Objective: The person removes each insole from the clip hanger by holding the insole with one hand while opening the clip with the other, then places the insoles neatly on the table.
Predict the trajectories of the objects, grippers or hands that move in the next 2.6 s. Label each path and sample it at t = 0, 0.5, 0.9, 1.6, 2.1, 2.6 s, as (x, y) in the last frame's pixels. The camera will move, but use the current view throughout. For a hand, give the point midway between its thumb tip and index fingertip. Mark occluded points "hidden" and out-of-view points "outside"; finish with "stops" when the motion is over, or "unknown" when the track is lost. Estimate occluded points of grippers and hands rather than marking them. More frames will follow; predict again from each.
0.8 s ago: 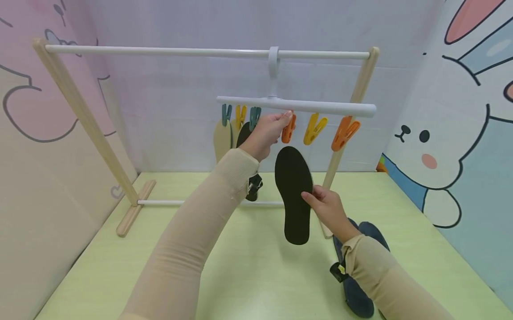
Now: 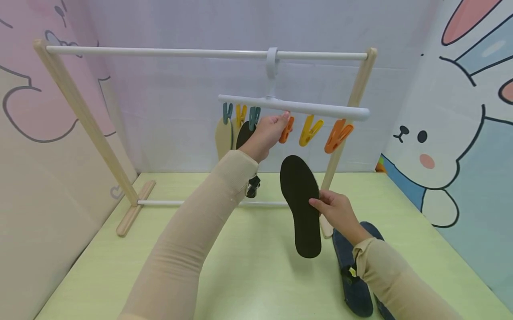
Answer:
black insole: (301, 205) (308, 208) (317, 214) (332, 221) (349, 231) hidden
right hand: (309, 202) (315, 204) (323, 208) (337, 216) (354, 226) unknown

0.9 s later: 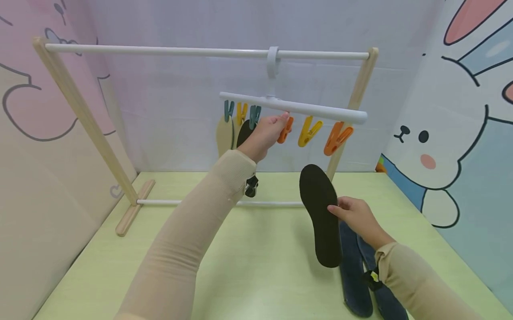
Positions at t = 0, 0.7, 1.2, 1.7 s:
black insole: (321, 215) (336, 222) (353, 233) hidden
right hand: (327, 210) (341, 217) (358, 227) unknown

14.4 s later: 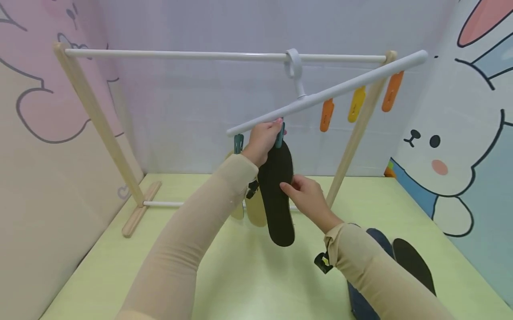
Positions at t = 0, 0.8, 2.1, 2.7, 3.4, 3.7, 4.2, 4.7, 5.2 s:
black insole: (277, 192) (273, 192) (281, 198) (287, 198) (292, 199) (297, 201) (302, 203) (308, 206) (322, 212)
white clip hanger with colored clips: (311, 100) (305, 101) (301, 101) stops
left hand: (284, 124) (276, 123) (271, 126) stops
right hand: (283, 188) (280, 189) (287, 196) (293, 196) (299, 198) (303, 199) (310, 202) (314, 205) (328, 208)

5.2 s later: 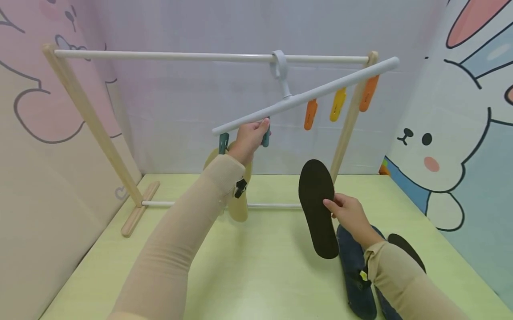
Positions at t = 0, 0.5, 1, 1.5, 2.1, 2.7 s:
black insole: (318, 208) (327, 213) (330, 217) (335, 221) (337, 225) (354, 234)
right hand: (324, 205) (333, 209) (335, 214) (341, 218) (343, 221) (361, 228)

